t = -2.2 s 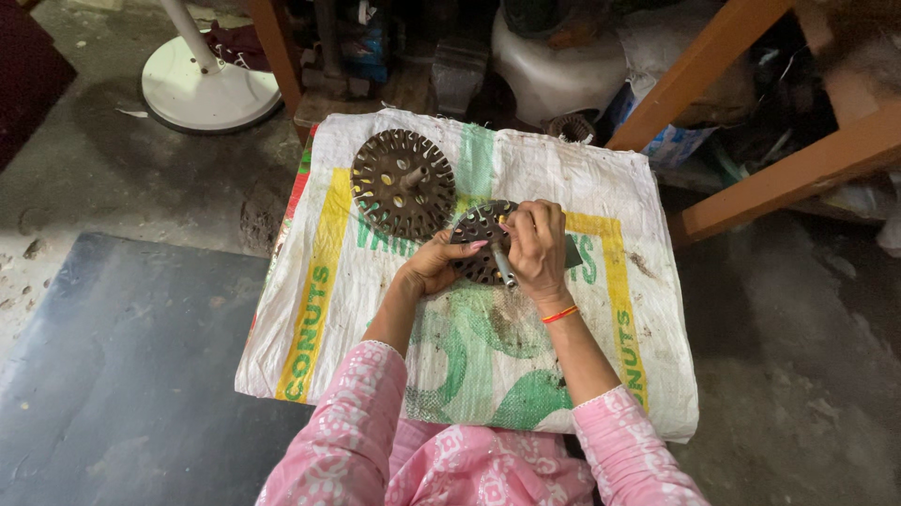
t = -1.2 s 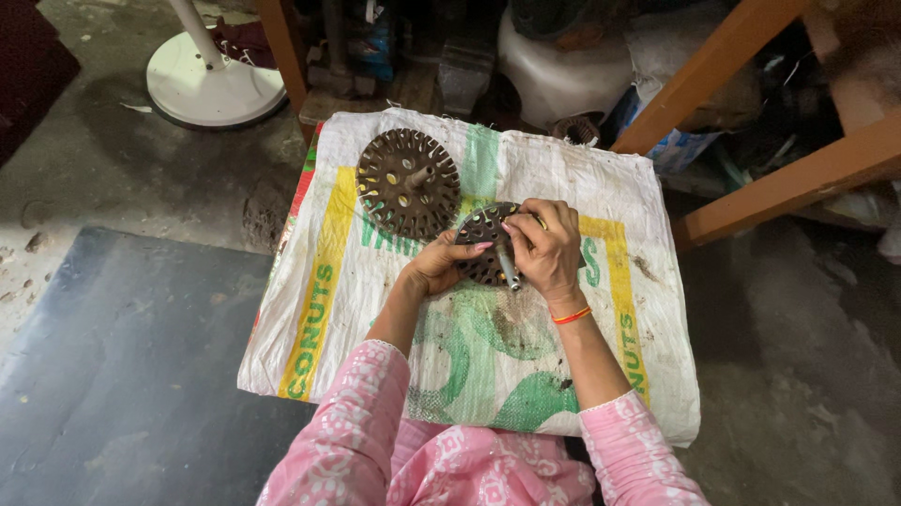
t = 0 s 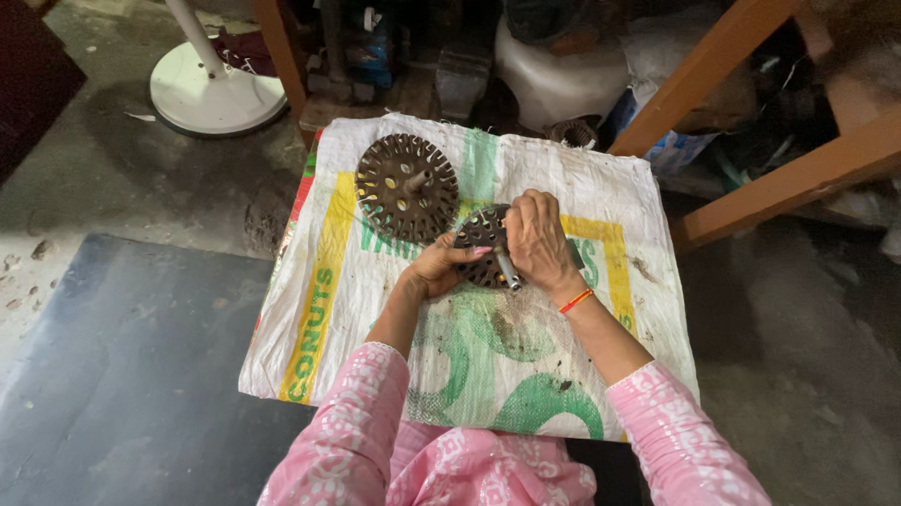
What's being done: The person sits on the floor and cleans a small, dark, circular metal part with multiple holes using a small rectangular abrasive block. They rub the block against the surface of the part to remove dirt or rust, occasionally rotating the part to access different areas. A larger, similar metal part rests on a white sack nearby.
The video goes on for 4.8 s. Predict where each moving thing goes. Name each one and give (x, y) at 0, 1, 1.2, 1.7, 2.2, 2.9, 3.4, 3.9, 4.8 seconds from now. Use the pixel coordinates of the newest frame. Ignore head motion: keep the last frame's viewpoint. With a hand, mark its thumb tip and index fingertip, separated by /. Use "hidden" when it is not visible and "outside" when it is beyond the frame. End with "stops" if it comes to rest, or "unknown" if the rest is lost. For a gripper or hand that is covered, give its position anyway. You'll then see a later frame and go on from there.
small dark slotted metal disc with shaft: (493, 246) (495, 253) (498, 252) (510, 256) (509, 261) (502, 270) stops
left hand: (482, 253)/(488, 239) (487, 264)/(491, 253) (505, 263)/(499, 249) (508, 286)/(499, 251) (537, 297)/(501, 248) (543, 236)/(543, 232) (551, 233)/(542, 235) (523, 215)/(517, 221) (499, 237)/(495, 243)
right hand: (509, 216)/(513, 214) (526, 205)/(532, 211) (525, 209)/(533, 203) (531, 219)/(543, 215) (544, 223)/(553, 228) (573, 229)/(570, 214) (548, 260)/(549, 252) (534, 234)/(530, 225) (531, 224)/(529, 219)

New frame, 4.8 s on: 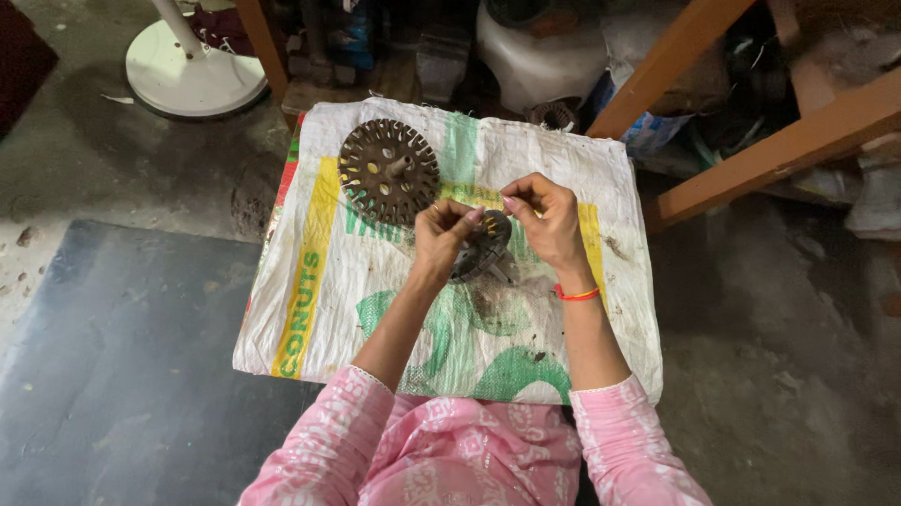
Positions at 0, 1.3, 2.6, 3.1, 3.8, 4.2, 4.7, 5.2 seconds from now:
left hand: (478, 213)/(475, 219) (482, 217)/(479, 204) (496, 296)/(478, 222) stops
right hand: (507, 199)/(505, 194) (495, 223)/(489, 213) (529, 231)/(531, 234) (507, 260)/(508, 250) (505, 233)/(495, 239) (514, 245)/(508, 251) (516, 268)/(519, 271) (517, 234)/(517, 240)

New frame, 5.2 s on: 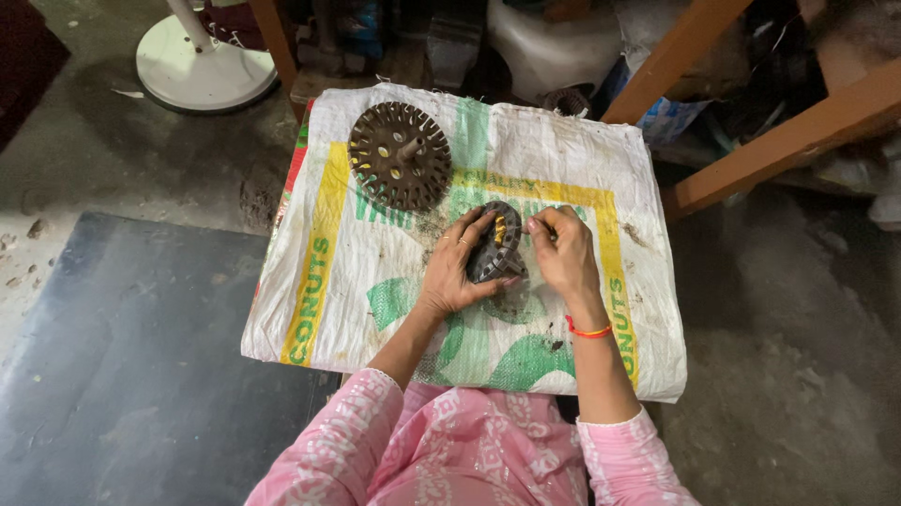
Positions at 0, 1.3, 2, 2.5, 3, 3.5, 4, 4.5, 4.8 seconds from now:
small dark slotted metal disc with shaft: (494, 245) (493, 243) (494, 228) (497, 220) (489, 212) stops
left hand: (507, 285)/(490, 212) (510, 277)/(468, 203) (513, 261)/(479, 199) (508, 261)/(477, 178) (490, 257)/(474, 169) (489, 267)/(472, 190) stops
right hand: (532, 221)/(531, 227) (527, 214)/(524, 230) (553, 222)/(545, 234) (537, 220)/(535, 217) (530, 197)/(522, 219) (523, 213)/(526, 220) (509, 210)/(512, 217) (508, 241)/(504, 246) (548, 227)/(541, 237)

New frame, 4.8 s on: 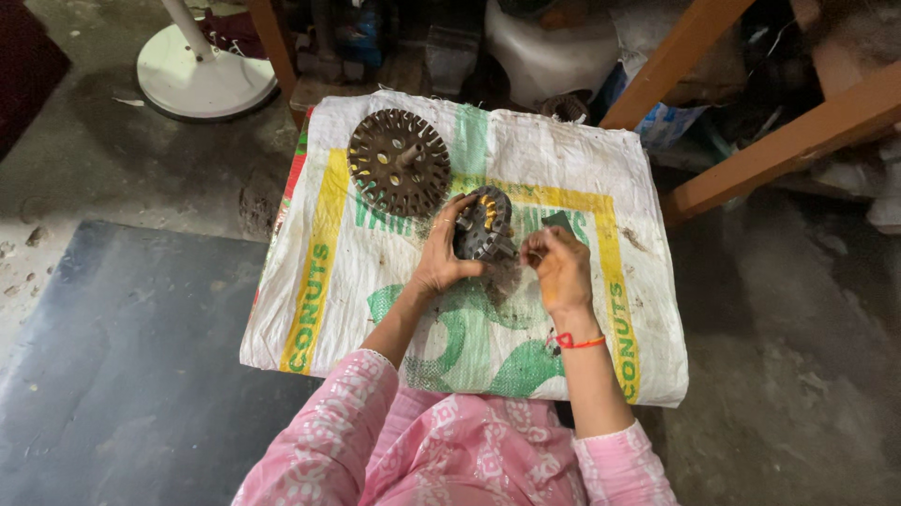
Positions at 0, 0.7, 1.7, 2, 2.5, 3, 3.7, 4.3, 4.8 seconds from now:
right hand: (545, 233)/(539, 243) (518, 215)/(520, 209) (494, 217)/(490, 220) (519, 230)/(517, 236) (521, 237)/(517, 232) (520, 210)/(526, 220) (525, 228)/(518, 238) (513, 242)/(511, 235) (526, 213)/(527, 214)

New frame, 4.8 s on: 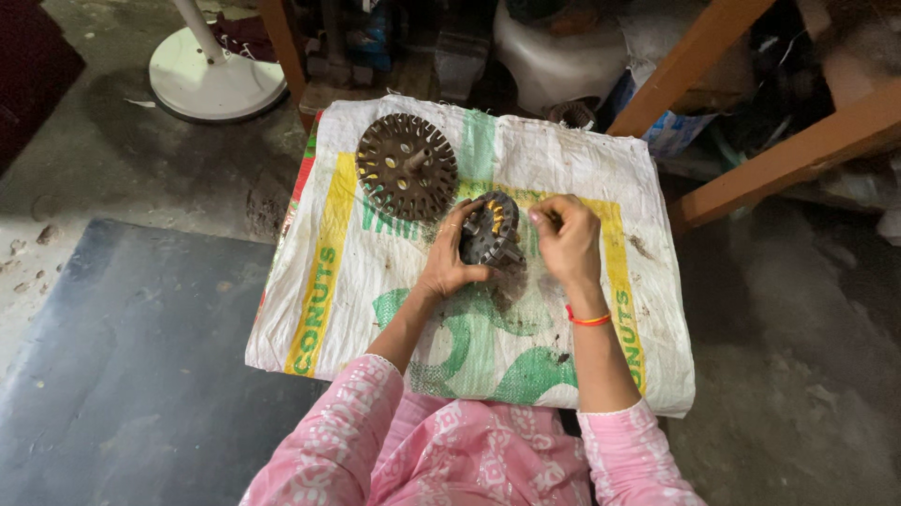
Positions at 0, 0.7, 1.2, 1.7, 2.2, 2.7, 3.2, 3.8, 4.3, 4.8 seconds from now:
right hand: (535, 216)/(535, 218) (534, 226)/(537, 220) (517, 233)/(522, 226) (541, 204)/(533, 207) (533, 228)/(532, 226) (525, 218)/(524, 211) (532, 230)/(536, 227) (509, 235)/(506, 238) (546, 213)/(539, 216) (527, 215)/(520, 210)

